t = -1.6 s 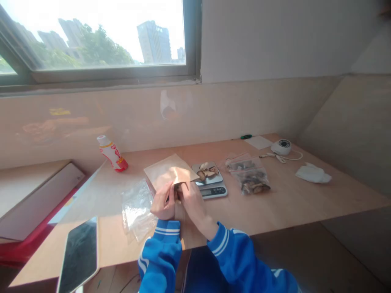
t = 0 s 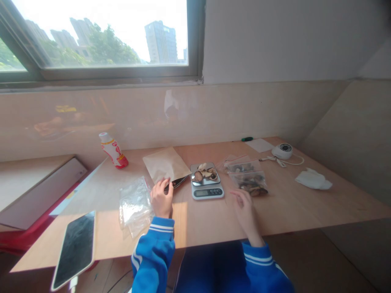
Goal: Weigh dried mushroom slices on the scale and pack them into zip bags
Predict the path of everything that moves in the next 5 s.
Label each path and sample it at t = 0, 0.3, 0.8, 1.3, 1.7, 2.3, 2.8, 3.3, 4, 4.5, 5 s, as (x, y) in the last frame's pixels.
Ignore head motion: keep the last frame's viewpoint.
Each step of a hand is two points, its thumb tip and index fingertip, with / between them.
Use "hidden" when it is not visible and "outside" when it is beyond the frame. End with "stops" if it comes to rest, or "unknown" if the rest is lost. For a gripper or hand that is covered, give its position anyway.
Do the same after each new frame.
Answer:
clear zip bag with red seal: hidden (140, 198) (151, 179) (180, 194) (226, 182) (207, 195) (191, 188) (175, 188) (176, 190) (178, 190) (176, 193)
handful of dried mushroom slices: (208, 173) (208, 173) (208, 173) (208, 173) (208, 173) (208, 173) (208, 173) (208, 173) (207, 171) (206, 171) (176, 183)
left hand: (171, 184)/(170, 179) (152, 197)/(148, 190) (157, 197)/(157, 188) (182, 209)/(188, 200) (161, 186)/(165, 179) (205, 206)/(205, 193) (172, 188)/(173, 186) (164, 192)/(165, 192) (165, 192)/(166, 192) (169, 192)/(170, 191) (168, 193)/(168, 191)
right hand: (235, 196)/(230, 194) (242, 196)/(238, 195) (226, 197)/(221, 196) (200, 208)/(195, 207) (244, 194)/(240, 193) (207, 205)/(206, 206) (219, 200)/(214, 197) (207, 180)/(209, 165) (209, 174)/(207, 172) (205, 171)/(205, 171) (173, 189)/(172, 178)

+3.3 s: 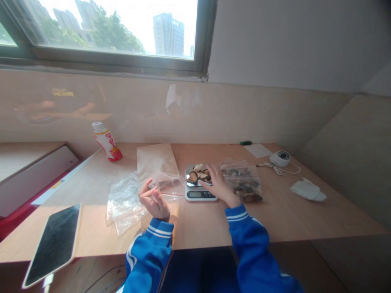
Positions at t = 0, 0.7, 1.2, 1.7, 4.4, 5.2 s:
clear zip bag with red seal: (167, 187) (168, 190) (171, 189) (168, 192) (181, 195) (203, 215)
handful of dried mushroom slices: (203, 173) (202, 172) (201, 172) (168, 182) (182, 202) (205, 224)
left hand: (155, 191)/(157, 190) (156, 191)/(158, 191) (161, 191)/(162, 190) (160, 192)/(160, 190) (159, 207)/(167, 193) (180, 201)/(181, 204)
right hand: (202, 181)/(206, 166) (204, 176)/(203, 173) (200, 172)/(200, 173) (166, 188)/(166, 177) (194, 197)/(193, 186) (228, 201)/(217, 201)

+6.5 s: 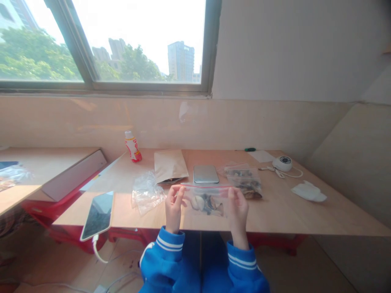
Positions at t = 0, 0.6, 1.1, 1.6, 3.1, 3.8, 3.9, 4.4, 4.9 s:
clear zip bag with red seal: (205, 201) (201, 202) (201, 201) (201, 198) (201, 204) (201, 207) (200, 206) stops
left hand: (184, 187)/(185, 189) (186, 191)/(184, 192) (183, 190)/(182, 191) (186, 191)/(186, 188) (190, 197)/(190, 197) (197, 201)/(198, 200) (195, 201)/(196, 202) (195, 197)/(196, 200) (196, 195)/(197, 196)
right hand: (230, 187)/(223, 192) (218, 190)/(217, 190) (218, 191)/(218, 192) (217, 191)/(214, 185) (209, 196)/(205, 194) (208, 199)/(204, 195) (205, 199)/(201, 197) (202, 196)/(199, 195) (200, 194)/(199, 194)

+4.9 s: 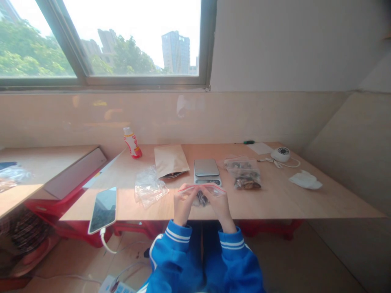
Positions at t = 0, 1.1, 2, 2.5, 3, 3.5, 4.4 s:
brown kraft paper pouch: (171, 161) (171, 159) (175, 162) (177, 163) (179, 160) stops
clear zip bag with red seal: (201, 195) (249, 185) (246, 179) stops
handful of dried mushroom slices: (201, 198) hidden (247, 181) stops
left hand: (198, 187)/(199, 189) (170, 175)/(170, 166) (173, 173)/(176, 165) (175, 173)/(179, 166) (177, 167)/(181, 161) (176, 165)/(178, 159) (173, 172)/(178, 165)
right hand: (201, 186)/(200, 187) (239, 183)/(249, 177) unknown

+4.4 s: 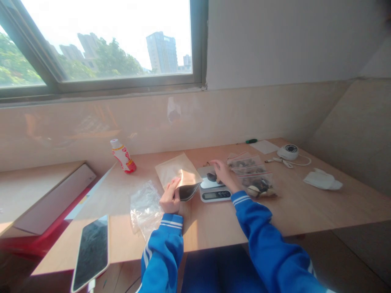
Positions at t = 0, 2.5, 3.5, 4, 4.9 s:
right hand: (214, 165)/(209, 163) (182, 195)/(178, 196) (196, 193)/(188, 192) unknown

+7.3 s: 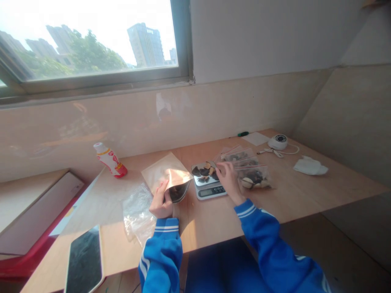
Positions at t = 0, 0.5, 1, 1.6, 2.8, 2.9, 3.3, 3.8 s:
right hand: (216, 170)/(215, 167) (176, 191)/(169, 194) (174, 200)/(172, 199) (200, 166)/(198, 164) unknown

